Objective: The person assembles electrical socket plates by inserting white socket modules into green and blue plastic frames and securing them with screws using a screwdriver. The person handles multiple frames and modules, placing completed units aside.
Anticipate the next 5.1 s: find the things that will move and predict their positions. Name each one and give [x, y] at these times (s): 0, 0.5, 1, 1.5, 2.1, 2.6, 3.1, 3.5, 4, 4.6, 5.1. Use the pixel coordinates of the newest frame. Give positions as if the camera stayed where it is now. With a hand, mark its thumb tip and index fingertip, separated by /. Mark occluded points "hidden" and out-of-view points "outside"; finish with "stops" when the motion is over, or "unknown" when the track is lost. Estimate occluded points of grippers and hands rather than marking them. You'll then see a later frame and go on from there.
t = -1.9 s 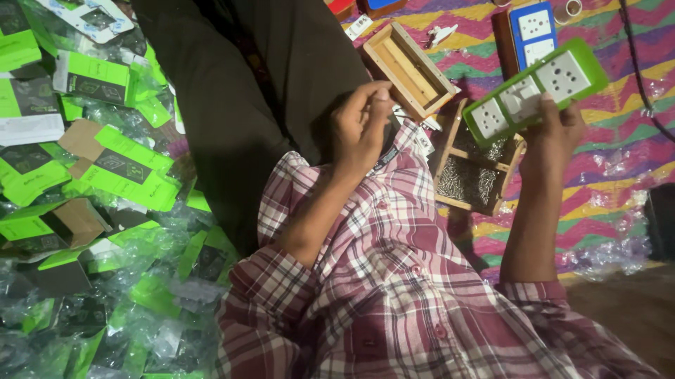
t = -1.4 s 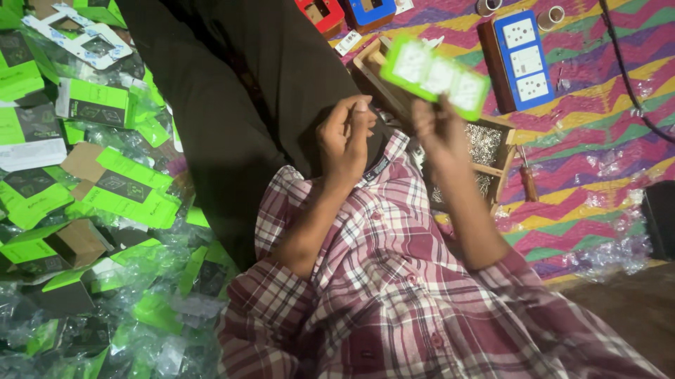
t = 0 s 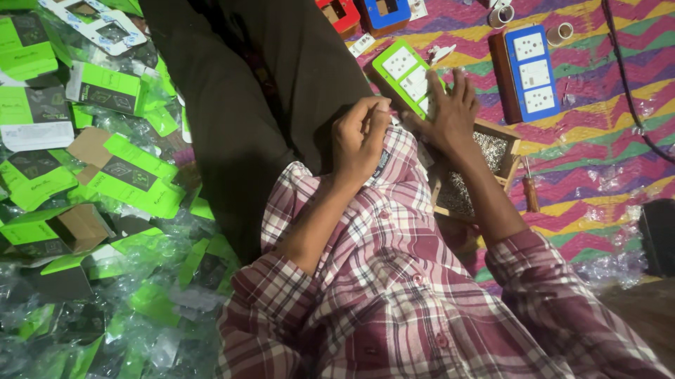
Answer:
green socket plate with white modules: [411, 80] [427, 77] [563, 27] [591, 80] [568, 83] stops
wooden socket back box: [397, 91] [422, 99] [533, 38] [565, 80] [552, 117] stops
blue three-slot faceplate: [386, 8] [386, 8] [386, 8] [386, 8] [386, 8] outside [296, 107] [300, 212] [358, 160] [343, 171] [307, 182]
wooden socket back box: [384, 28] [384, 28] [384, 28] [384, 28] [384, 28] outside [302, 108] [330, 141] [358, 160] [363, 165] [362, 166]
left hand: [385, 107]/[388, 103] [390, 105]/[392, 104] [391, 104]/[392, 105] [388, 106]/[389, 106] [384, 113]/[384, 113] [366, 107]/[376, 103] [331, 124]/[320, 108] [327, 146]/[341, 105] [314, 160]/[319, 138] [324, 172]/[329, 145] [339, 167]/[343, 141]
right hand: [403, 117]/[432, 69] [444, 108]/[444, 49] [530, 66]/[592, 21] [553, 104]/[602, 76] [401, 45]/[427, 8] [390, 23]/[396, 29] [353, 161]/[366, 79] [423, 104]/[415, 53] [414, 63]/[409, 79] [391, 18]/outside [380, 22]/[389, 1]

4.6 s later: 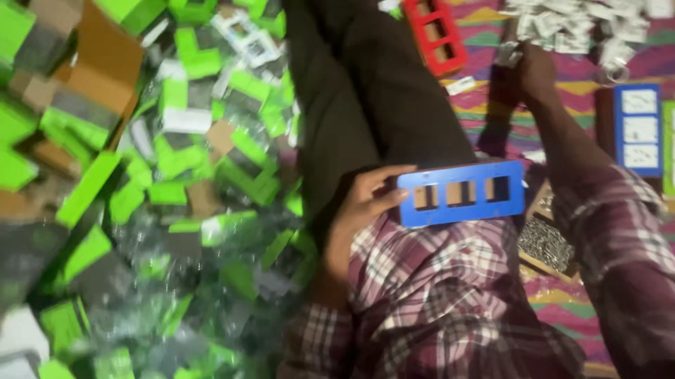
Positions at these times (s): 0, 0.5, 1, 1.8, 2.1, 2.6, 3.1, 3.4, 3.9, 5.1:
blue three-slot faceplate: [461, 194] [450, 195] [451, 198] [458, 192] [452, 192] [447, 192] [570, 171] outside [559, 168] [490, 192]
wooden socket back box: [459, 194] [459, 194] [454, 199] [456, 191] [454, 186] [452, 178] [450, 170] [520, 115] [504, 123] [504, 123]
white socket module: hidden [493, 55] [463, 87] [511, 183] [438, 184] [430, 191] [496, 168] [644, 163] [500, 156] [433, 164]
left hand: [405, 194]/[412, 170] [422, 192]/[429, 168] [405, 202]/[412, 182] [416, 181]/[421, 159] [422, 179]/[427, 156] [428, 220]/[431, 157] [434, 189]/[448, 128] [495, 138]/[521, 78] [508, 168]/[501, 143] [427, 172]/[437, 146]
right hand: [488, 63]/[507, 37] [478, 66]/[491, 48] [460, 91]/[472, 73] [523, 165]/[516, 156] [449, 168]/[456, 167] [441, 203]/[464, 175] [497, 224]/[526, 196] [623, 215]/[663, 206] [502, 204]/[531, 188] [500, 188]/[504, 188]

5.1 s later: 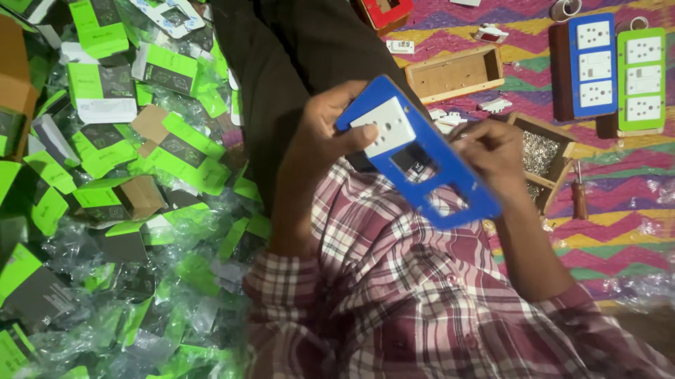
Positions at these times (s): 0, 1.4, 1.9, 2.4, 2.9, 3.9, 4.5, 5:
blue three-slot faceplate: [417, 156] [430, 204] [430, 205] [425, 204] [407, 211] [357, 183] [363, 182] [393, 199]
white socket module: [383, 127] [424, 176] [424, 175] [415, 169] [394, 169] [401, 166] [406, 164] [412, 159]
left hand: [377, 138]/[386, 107] [435, 191]/[428, 150] [437, 189]/[429, 149] [436, 214]/[435, 166] [403, 194]/[406, 164] [386, 173]/[394, 153] [392, 169]/[402, 152] [411, 176]/[411, 156]
right hand: [460, 144]/[464, 144] [468, 173]/[476, 168] [446, 176]/[447, 167] [462, 198]/[466, 170] [512, 165]/[505, 153] [425, 158]/[426, 154] [418, 150]/[420, 145] [427, 150]/[428, 149]

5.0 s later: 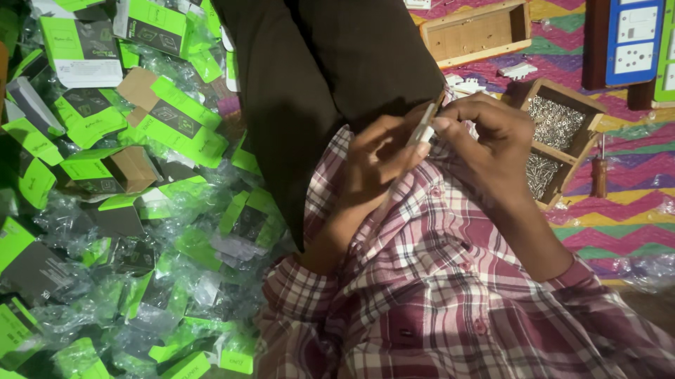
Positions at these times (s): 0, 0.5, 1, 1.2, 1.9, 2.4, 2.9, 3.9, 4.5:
blue three-slot faceplate: [401, 174] [424, 188] [426, 193] [414, 189] [340, 137] [357, 140] [380, 160] [415, 178] [404, 185]
white socket module: [423, 131] [422, 131] [422, 137] [422, 133] [369, 107] [376, 109] [405, 126] [415, 129] [415, 136]
left hand: [421, 150]/[421, 127] [427, 157]/[423, 126] [432, 160]/[424, 130] [424, 161]/[420, 132] [359, 130]/[362, 100] [376, 112]/[366, 95] [404, 135]/[404, 118] [416, 154]/[417, 126] [415, 159]/[416, 136]
right hand: [440, 121]/[441, 119] [444, 125]/[444, 120] [451, 123]/[443, 128] [454, 122]/[443, 132] [526, 135]/[522, 120] [545, 132]/[554, 124] [431, 117]/[432, 112] [439, 112]/[428, 125] [434, 126]/[431, 138]

